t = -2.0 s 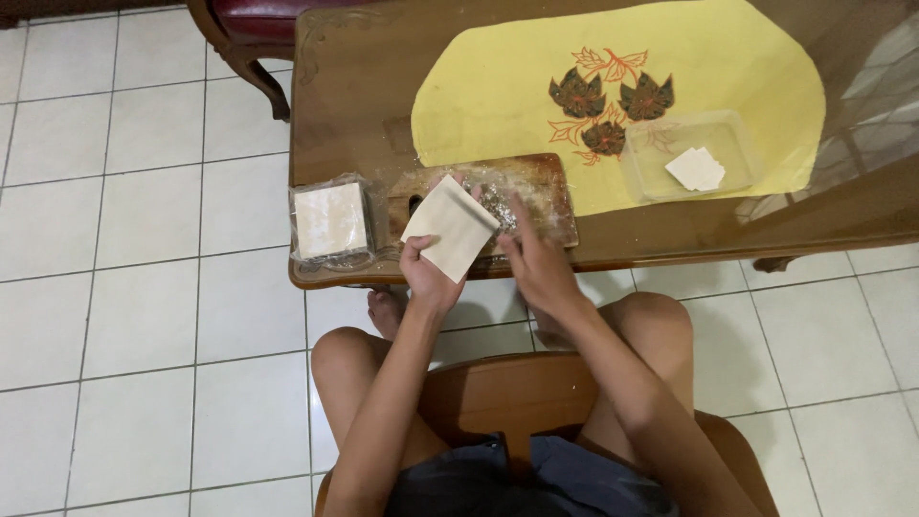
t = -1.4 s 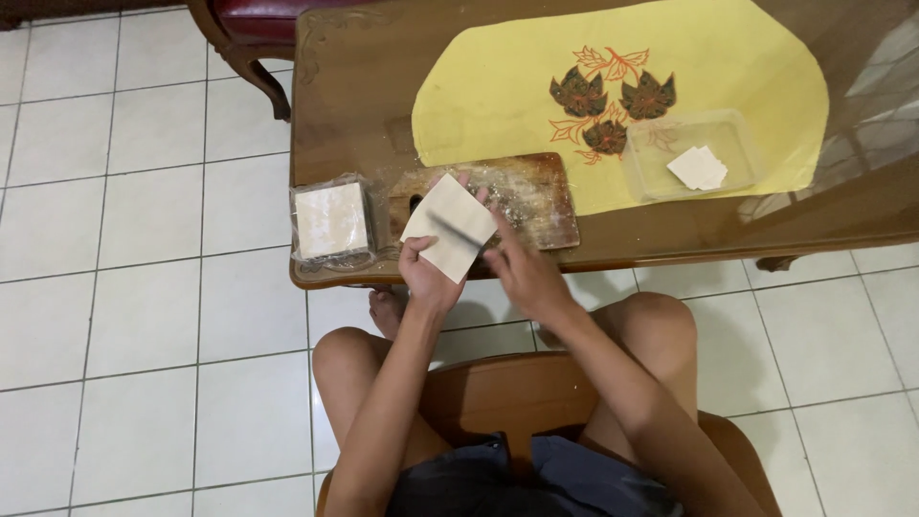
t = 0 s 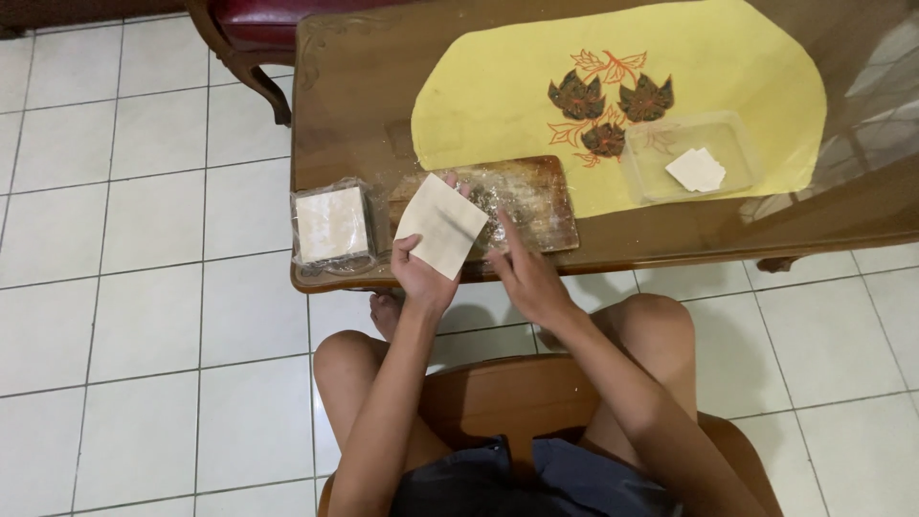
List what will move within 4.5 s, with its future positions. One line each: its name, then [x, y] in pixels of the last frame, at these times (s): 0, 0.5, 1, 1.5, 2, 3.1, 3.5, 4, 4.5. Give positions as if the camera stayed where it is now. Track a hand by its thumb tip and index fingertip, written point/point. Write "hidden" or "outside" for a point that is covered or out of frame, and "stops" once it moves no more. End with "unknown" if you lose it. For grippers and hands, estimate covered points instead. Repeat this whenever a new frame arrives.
square dough wrapper sheet: [442, 225] [444, 222] [445, 218] [445, 217] [472, 217] [461, 198] [476, 201] [467, 201] [464, 206]
black-handled kitchen knife: [491, 247] [482, 262] [495, 232] [513, 220] [519, 174] [496, 253] [499, 226] [505, 210] [490, 231]
left hand: [417, 227]/[431, 180] [421, 219]/[441, 175] [421, 228]/[435, 192] [425, 224]/[440, 201] [472, 215]/[466, 213] [443, 196]/[466, 185] [460, 194]/[477, 166] [453, 202]/[468, 168] [453, 206]/[469, 170]
right hand: [489, 246]/[496, 207] [481, 262]/[487, 215] [498, 233]/[512, 192] [512, 208]/[520, 171] [496, 210]/[502, 196] [481, 246]/[477, 234] [496, 224]/[512, 192] [504, 212]/[529, 161] [486, 231]/[504, 181]

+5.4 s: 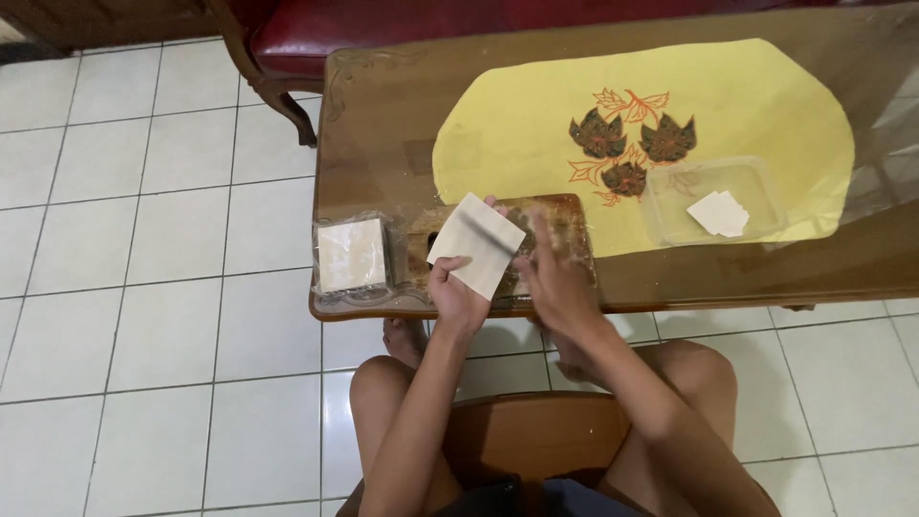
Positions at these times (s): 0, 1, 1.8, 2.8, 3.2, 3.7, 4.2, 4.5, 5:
black-handled kitchen knife: [517, 257] [526, 246] [520, 255] [507, 266] [527, 250] [519, 260] [502, 278] [521, 257] [497, 285]
left hand: [460, 239]/[479, 203] [460, 247]/[477, 222] [451, 248]/[470, 220] [454, 252]/[473, 228] [446, 238]/[467, 207] [457, 258]/[456, 197] [453, 252]/[471, 216] [460, 258]/[475, 227] [449, 249]/[465, 211]
right hand: [513, 255]/[533, 206] [525, 248]/[546, 195] [513, 250]/[535, 203] [501, 265]/[520, 217] [525, 249]/[545, 203] [514, 258]/[531, 211] [499, 281]/[514, 229] [521, 258]/[538, 212] [499, 283]/[503, 235]

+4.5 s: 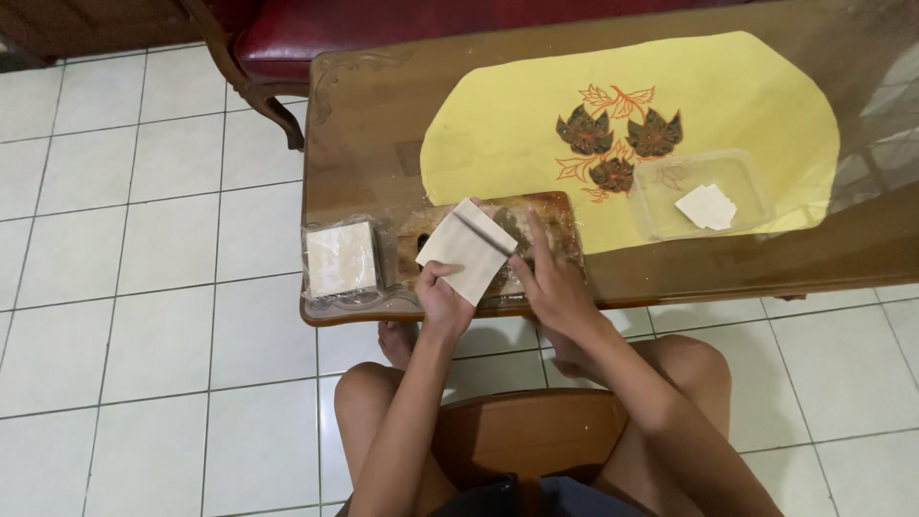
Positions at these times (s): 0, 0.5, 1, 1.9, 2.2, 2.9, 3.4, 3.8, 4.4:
black-handled kitchen knife: [513, 257] [489, 286] [503, 264] [516, 248] [497, 273] [493, 279] [490, 282] [487, 282] [530, 234]
left hand: [452, 260]/[467, 229] [440, 252]/[456, 213] [436, 250]/[452, 213] [434, 249]/[451, 215] [432, 248]/[447, 208] [431, 271]/[434, 202] [430, 264]/[436, 201] [431, 264]/[436, 200] [461, 267]/[477, 235]
right hand: [513, 259]/[528, 212] [491, 284]/[495, 236] [502, 264]/[513, 217] [516, 247]/[537, 198] [497, 269]/[509, 218] [491, 279]/[501, 231] [488, 288]/[494, 237] [488, 288]/[490, 239] [495, 260]/[529, 202]

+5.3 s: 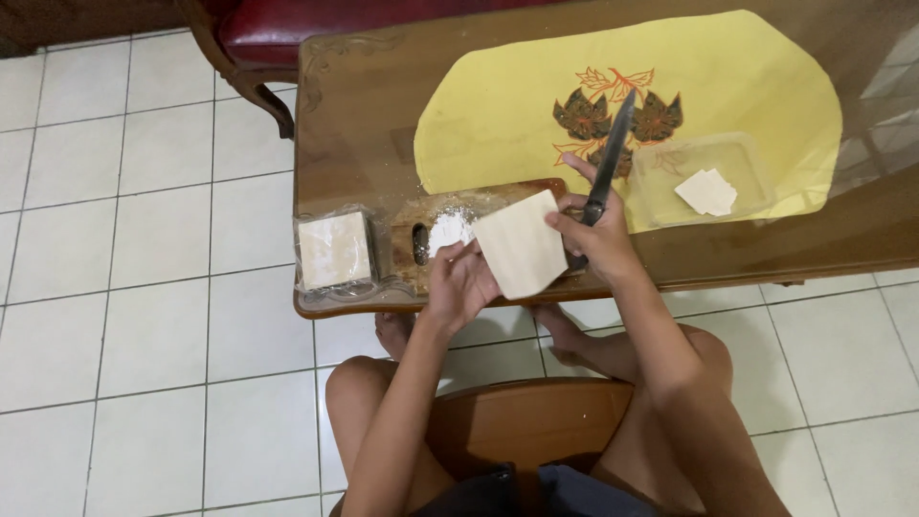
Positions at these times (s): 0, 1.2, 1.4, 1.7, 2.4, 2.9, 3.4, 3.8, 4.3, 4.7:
square dough wrapper sheet: [520, 246] [460, 233] stops
black-handled kitchen knife: [603, 181] [511, 241] [491, 261] [498, 254] [507, 247] [495, 260] [507, 236] [508, 235] [497, 255] [494, 260]
left hand: [458, 246]/[508, 225] [460, 255]/[463, 232] [459, 255]/[467, 229] [457, 261]/[465, 241] [453, 254]/[461, 227] [454, 261]/[464, 242] [450, 255]/[461, 234] [451, 255]/[462, 232] [453, 260]/[464, 240] [454, 250]/[463, 228]
right hand: [546, 219]/[569, 159] [510, 246]/[513, 213] [487, 267]/[504, 219] [493, 252]/[515, 207] [500, 244]/[516, 204] [490, 258]/[500, 220] [503, 238]/[520, 199] [507, 237]/[521, 199] [493, 257]/[502, 217] [488, 262]/[498, 218]

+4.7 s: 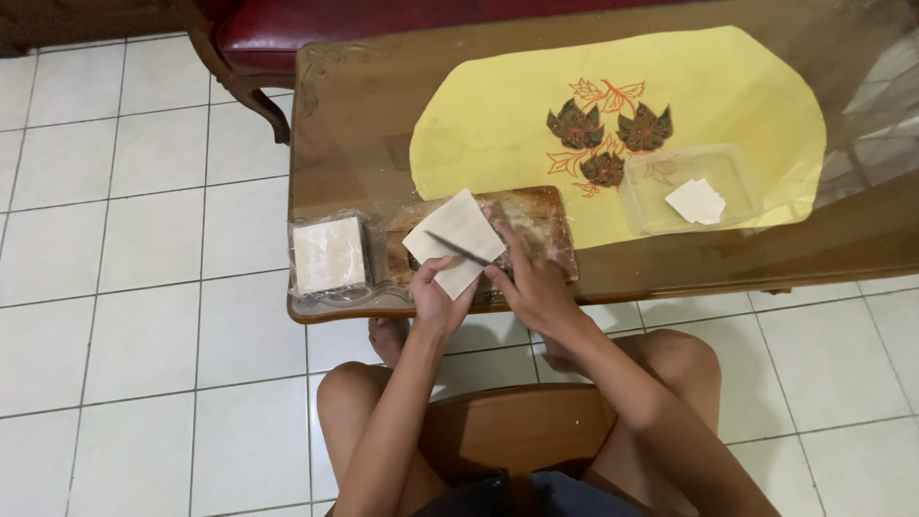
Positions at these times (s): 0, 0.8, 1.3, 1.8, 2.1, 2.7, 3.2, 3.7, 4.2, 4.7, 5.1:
square dough wrapper sheet: [455, 243] [438, 242] [408, 238] [405, 241] [407, 242] [408, 243] [401, 242] [403, 235] [406, 236] [451, 242] [475, 245]
black-handled kitchen knife: [490, 266] [529, 225] [559, 233] [573, 261] [556, 289] [526, 293] [484, 292] [488, 287] [491, 287] [533, 262] [548, 272]
left hand: [450, 256]/[459, 234] [437, 248]/[433, 232] [390, 237]/[391, 221] [394, 241]/[392, 229] [391, 243]/[391, 228] [390, 244]/[391, 228] [390, 249]/[386, 231] [394, 241]/[388, 229] [402, 238]/[397, 230] [443, 241]/[437, 233] [462, 242]/[465, 234]
right hand: [484, 268]/[494, 224] [542, 232]/[537, 198] [561, 226]/[560, 232] [570, 257]/[572, 229] [548, 289]/[550, 257] [523, 291]/[532, 265] [478, 296]/[479, 266] [485, 293]/[481, 273] [489, 288]/[477, 265] [519, 233]/[518, 228] [511, 240]/[538, 210]

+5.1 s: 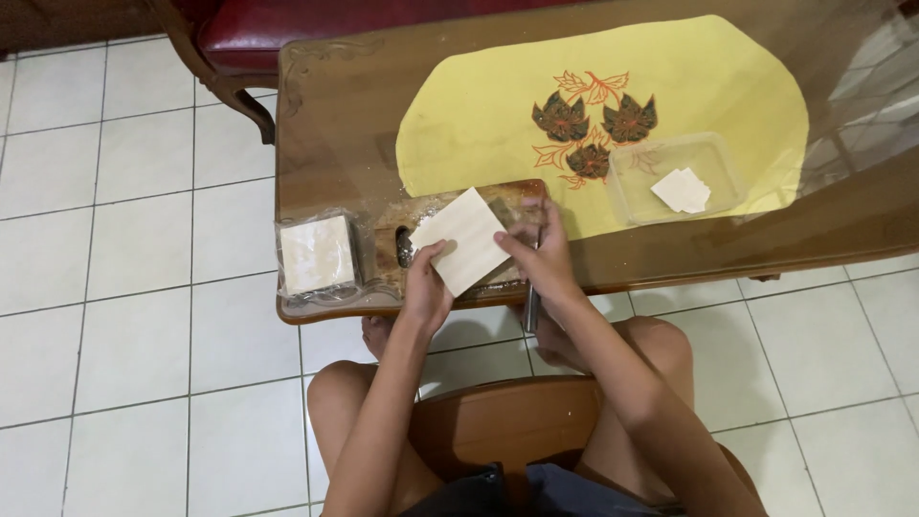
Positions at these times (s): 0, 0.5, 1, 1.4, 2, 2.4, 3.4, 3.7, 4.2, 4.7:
square dough wrapper sheet: [462, 241] [510, 232] stops
black-handled kitchen knife: [536, 266] [584, 234] [586, 242] [535, 275] [516, 279] [518, 277] stops
left hand: [449, 239]/[452, 231] [484, 254]/[463, 216] [488, 260]/[500, 232] [501, 278]/[506, 259] [499, 268]/[504, 240] [491, 277]/[503, 241] [502, 271]/[506, 232] [495, 266]/[502, 233] [501, 263]/[502, 234] [504, 260]/[504, 234]
right hand: [497, 235]/[524, 204] [552, 224]/[590, 184] [554, 236]/[582, 207] [520, 272]/[536, 251] [510, 281]/[510, 259] [515, 270]/[510, 244] stops

